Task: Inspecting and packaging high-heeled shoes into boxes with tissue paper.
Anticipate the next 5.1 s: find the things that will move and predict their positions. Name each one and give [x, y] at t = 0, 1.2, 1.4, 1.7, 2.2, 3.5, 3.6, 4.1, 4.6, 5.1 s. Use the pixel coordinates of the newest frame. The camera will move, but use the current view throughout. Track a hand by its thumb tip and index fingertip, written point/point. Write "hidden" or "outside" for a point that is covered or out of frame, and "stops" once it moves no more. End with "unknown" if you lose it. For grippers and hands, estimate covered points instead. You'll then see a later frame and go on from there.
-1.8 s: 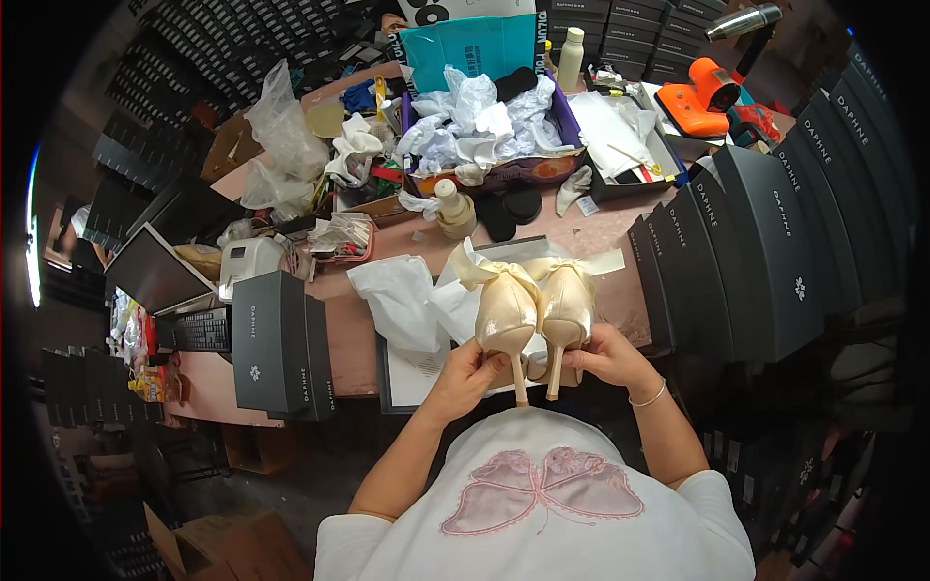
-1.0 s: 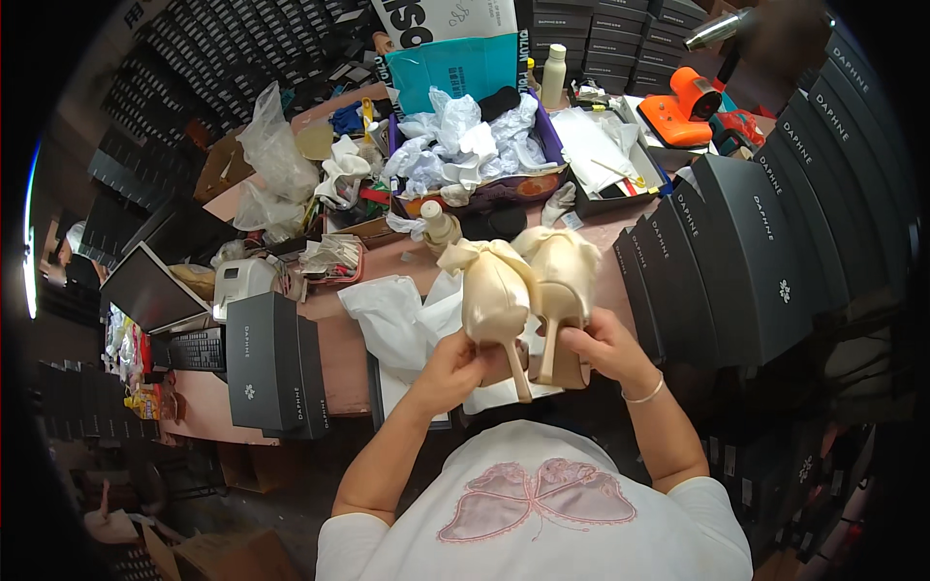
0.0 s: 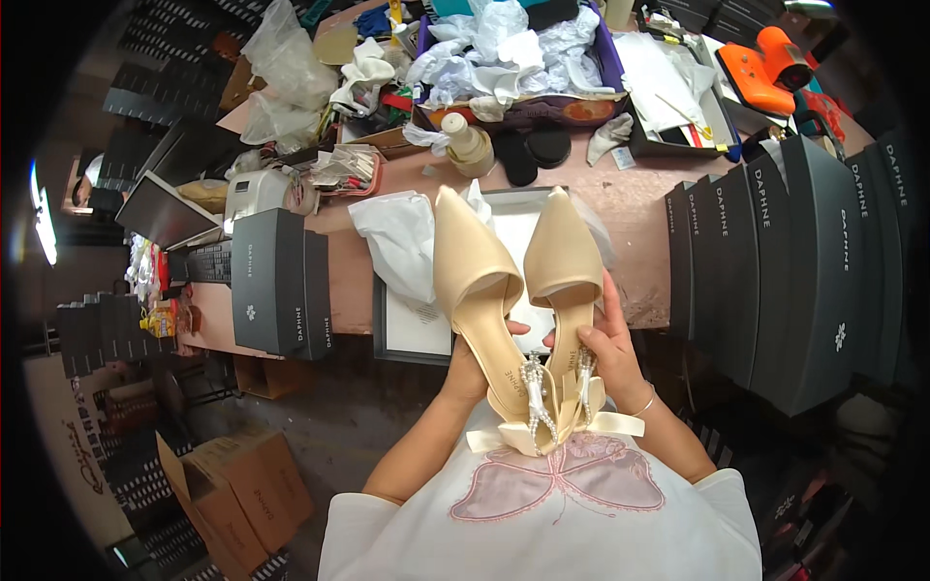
cream satin high-heeled shoe: [487, 320] [429, 291] [416, 301] [377, 316] [452, 307] hidden hidden [409, 320] [498, 302] [524, 256]
cream satin high-heeled shoe: [568, 312] [610, 262] stops
white shoe dust bag: [395, 240] [395, 240] [401, 251] [422, 250] [382, 299] [381, 266] [396, 278] [430, 289] [517, 269] [521, 272]
white shoe dust bag: [509, 254] [509, 254] [509, 254] [509, 254] [509, 254] hidden hidden hidden hidden [346, 197]
left hand: [497, 331]/[522, 325] [464, 294]/[488, 285] [411, 212]/[410, 206] [401, 204]/[400, 219] [387, 333]/[378, 349] [396, 348]/[378, 330] [408, 361]/[399, 348] [386, 376]/[400, 341] [479, 354]/[465, 318] [315, 201]/[327, 203]
right hand: [585, 327]/[602, 267] [498, 375]/[503, 304] [508, 371]/[516, 313] [510, 377]/[503, 321] [550, 271]/[496, 276] [425, 308]/[415, 269] [415, 310]/[413, 267] [410, 353]/[398, 301] [558, 319]/[556, 274] [524, 304]/[529, 287]

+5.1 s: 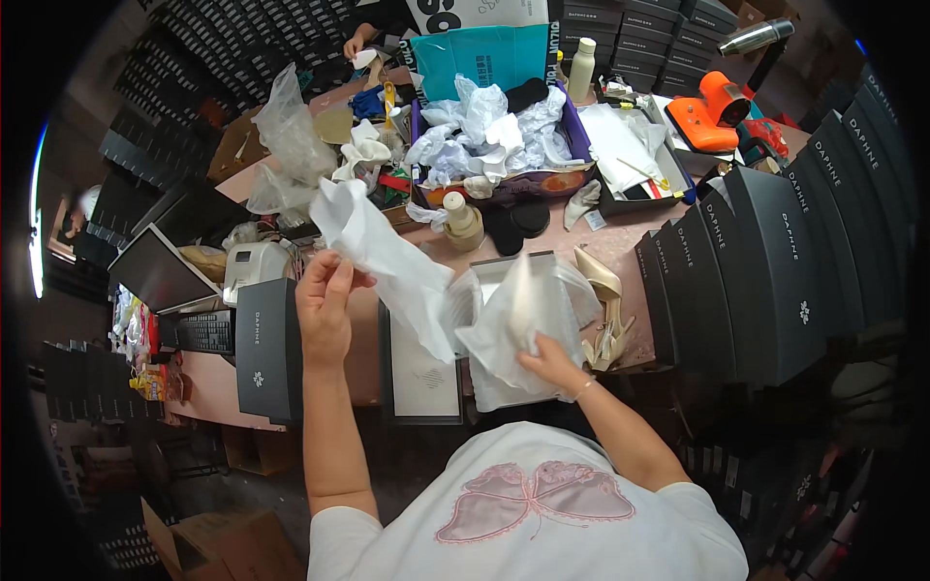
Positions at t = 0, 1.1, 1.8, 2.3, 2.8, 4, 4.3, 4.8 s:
cream satin high-heeled shoe: [522, 312] [499, 326] [499, 326] [499, 326] [506, 326] [522, 337] hidden hidden
cream satin high-heeled shoe: [606, 308] [435, 421] [501, 332] [587, 346] [628, 294] [614, 293] [594, 297] [512, 328]
white shoe dust bag: [516, 331] [503, 341] [503, 341] [503, 341] [511, 344] [525, 360] hidden hidden
white shoe dust bag: [381, 261] [354, 378] [460, 320] [579, 323] [631, 288] [617, 285] [595, 293] [515, 333]
ribbed translucent tissue liner: [559, 305] [559, 305] [559, 305] [559, 305] [559, 305] [527, 315] [516, 315] [516, 315]
left hand: [353, 264]/[362, 267] [355, 410]/[350, 395] [488, 425]/[498, 384] [585, 422]/[623, 394] [481, 395]/[490, 405] [539, 351]/[531, 326] [550, 339]/[559, 332] [481, 320]/[459, 287]
right hand: [524, 358]/[525, 343] [498, 379]/[468, 383] [525, 384]/[509, 369] [575, 356]/[570, 331] [530, 361]/[534, 344] [646, 268]/[647, 268] [558, 367]/[555, 359] [544, 384]/[551, 344]

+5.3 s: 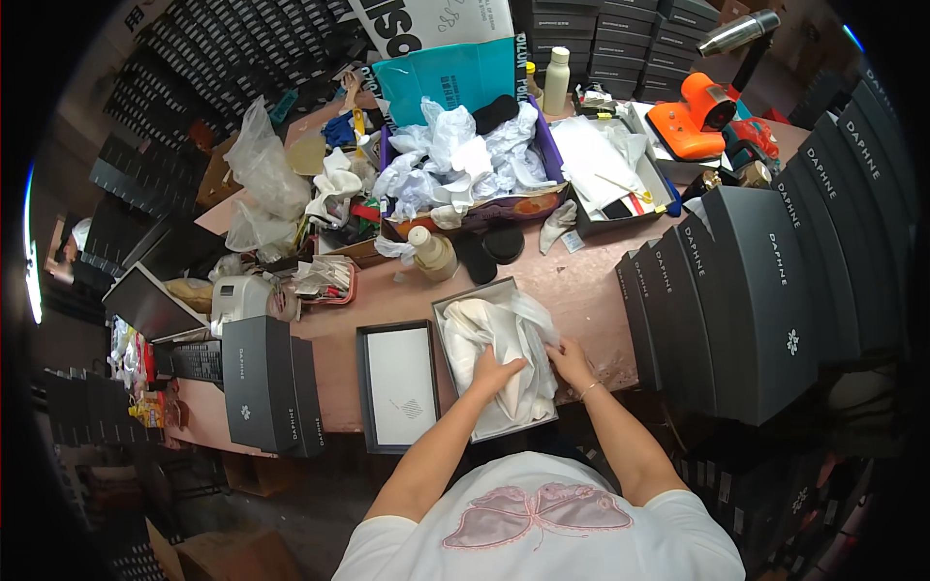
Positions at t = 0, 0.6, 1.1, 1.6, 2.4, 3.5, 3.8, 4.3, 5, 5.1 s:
dark gray shoebox base: [496, 360] [496, 360] [496, 360] [483, 370] [757, 271] [747, 286] stops
dark gray DAPHNE shoebox lid: [400, 385] [400, 385] [384, 395] [481, 360] [798, 237] [803, 253] stops
ribbed translucent tissue liner: [535, 331] [495, 357] [484, 357] hidden hidden hidden hidden hidden hidden hidden
dark gray shoebox base: [280, 388] [280, 388] [280, 388] [280, 388] [280, 388] [468, 391] [495, 396] [482, 385] stops
dark gray DAPHNE shoebox lid: [247, 382] [247, 382] [247, 382] [247, 382] [247, 382] [469, 381] [492, 368] [384, 399] [361, 412] [361, 412]
ribbed translucent tissue liner: hidden hidden hidden hidden hidden hidden hidden [499, 369] [435, 394] [433, 394]
left hand: [518, 361]/[500, 347] [445, 384]/[427, 369] [391, 454]/[394, 444] [452, 402]/[450, 389] [526, 428]/[534, 371] [450, 412]/[452, 406] [454, 390]/[459, 380] [374, 411]/[346, 389] [457, 408]/[436, 390] [458, 409]/[438, 390]
right hand: [547, 345]/[550, 337] [564, 348]/[574, 319] [481, 390]/[483, 343] [514, 351]/[521, 346] [834, 279]/[829, 249] [515, 390]/[520, 388] [557, 359]/[544, 365] [517, 414]/[519, 399] [490, 392]/[479, 371] [490, 380]/[477, 360]

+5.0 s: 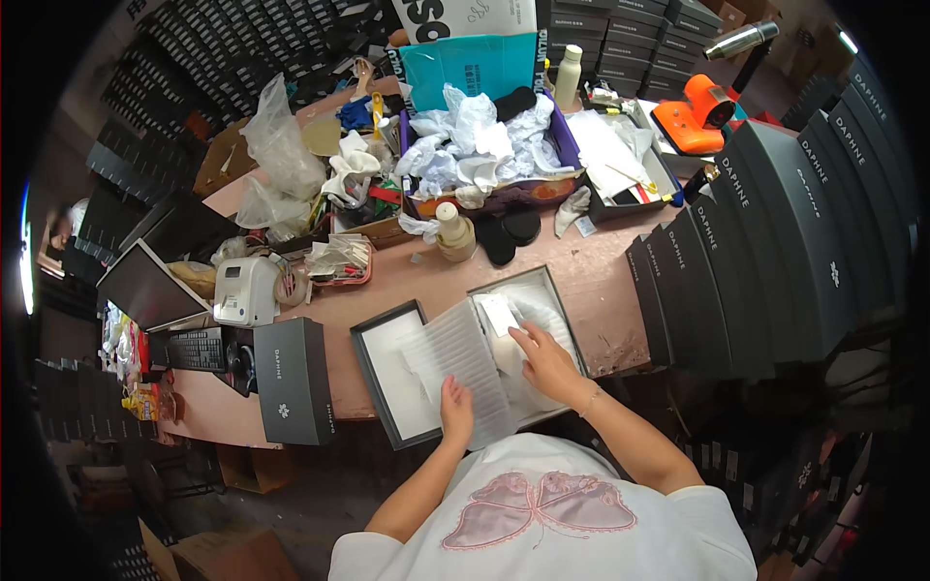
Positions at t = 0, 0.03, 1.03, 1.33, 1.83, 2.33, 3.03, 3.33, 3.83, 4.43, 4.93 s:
dark gray shoebox base: [529, 346] [529, 346] [529, 346] [529, 346] [529, 346] [529, 346] [506, 334] stops
ribbed translucent tissue liner: [459, 370] [458, 369] [449, 359] [449, 359] [486, 353] [518, 345] [482, 319] stops
small white tags: [497, 312] [498, 314] [486, 386] [494, 391] [494, 384] [494, 380] [493, 374] hidden hidden hidden hidden
cream satin high-heeled shoe: [520, 337] [520, 337] [512, 334] [602, 278] [612, 294] stops
white shoe dust bag: [535, 322] [535, 322] [519, 337] [606, 292] [615, 306] stops
cream satin high-heeled shoe: hidden hidden hidden hidden [517, 331] [517, 331] [517, 331] [472, 348] [412, 450] [339, 457] [584, 301]
white shoe dust bag: hidden hidden hidden hidden [521, 335] [521, 335] [521, 335] [491, 351] [477, 376] [467, 352] [491, 263]
left hand: [480, 385]/[459, 367] [482, 386]/[461, 367] [485, 372]/[492, 365] [496, 381]/[502, 373] [504, 384]/[500, 370] [492, 372]/[472, 350] [477, 364]/[464, 345] [478, 367]/[453, 346] [472, 350]/[497, 339] [419, 325]/[436, 320] [502, 324]/[505, 319]
right hand: [521, 364]/[512, 342] [519, 353]/[508, 332] [525, 380]/[531, 372] [608, 324]/[612, 312] [562, 331]/[562, 327] [581, 412]/[571, 411] [551, 331]/[542, 333] [507, 330]/[510, 298] [504, 320]/[504, 312] [531, 396]/[525, 374] [626, 325]/[623, 293]

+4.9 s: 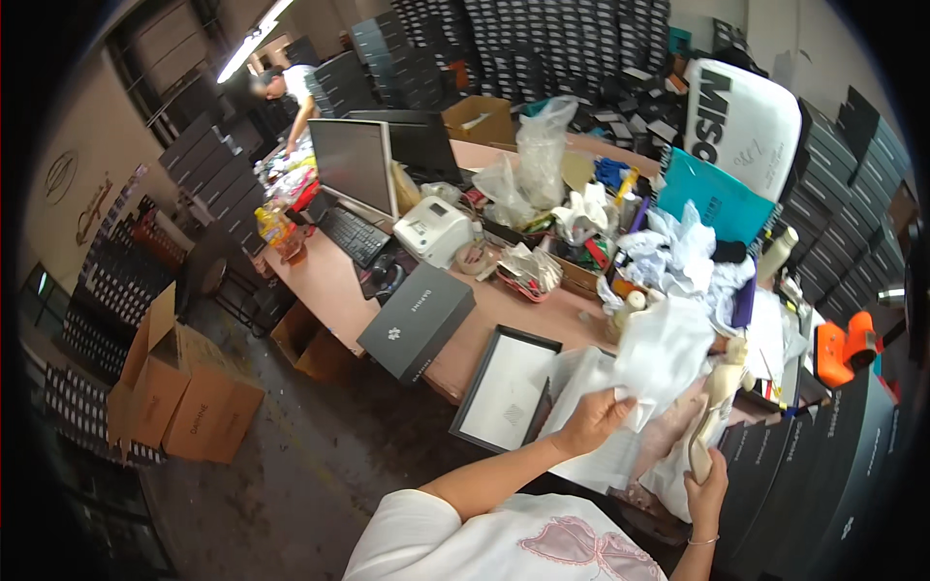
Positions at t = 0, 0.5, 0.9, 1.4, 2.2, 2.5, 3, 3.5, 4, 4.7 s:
cream satin high-heeled shoe: [715, 410] [676, 396] [628, 364] [640, 401] [613, 384] [595, 387] [622, 407] [605, 429] [628, 402] [589, 379]
white shoe dust bag: [657, 356] [615, 390] stops
white shoe toe insert: hidden [614, 440] [575, 406] [573, 424] [558, 408] [576, 419] [611, 405] [611, 405] [611, 405] [566, 425]
left hand: [623, 405]/[624, 405] [585, 432]/[600, 452] [558, 437]/[570, 435] [570, 453]/[572, 433] [534, 415]/[554, 423] [522, 405]/[549, 416] [533, 391]/[558, 405] [552, 374]/[549, 365] [557, 380]/[565, 374] [527, 401]/[554, 415]
right hand: [690, 476]/[707, 449] [636, 451]/[628, 431] [587, 426]/[590, 405] [573, 430]/[582, 420] [561, 422]/[561, 412] [582, 432]/[588, 421] [538, 386]/[539, 408] [523, 402]/[530, 381] [520, 450]/[532, 416] [576, 440]/[574, 435]

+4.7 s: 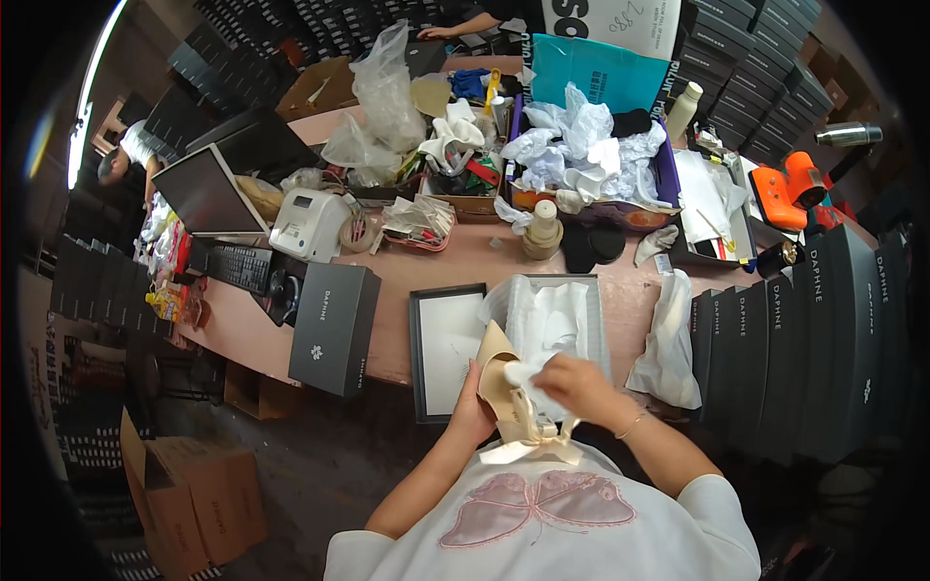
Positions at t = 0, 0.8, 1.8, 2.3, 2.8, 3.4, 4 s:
cream satin high-heeled shoe: [509, 395] [513, 394] [511, 389] [539, 376] [501, 342] [558, 351] [584, 364]
white shoe toe insert: [523, 376] [506, 373] [507, 368] [548, 353] [510, 300] [557, 307] hidden
left hand: [472, 364]/[507, 365] [505, 388]/[519, 387] [505, 386]/[519, 383] [532, 383]/[543, 370] [511, 320]/[529, 342] [528, 309]/[535, 302] [516, 316]/[522, 311]
right hand: [541, 386]/[536, 382] [520, 383]/[508, 361] [518, 389]/[511, 369] [550, 349]/[577, 301] [566, 397]/[584, 339] [571, 428]/[574, 372] [657, 382]/[628, 368]

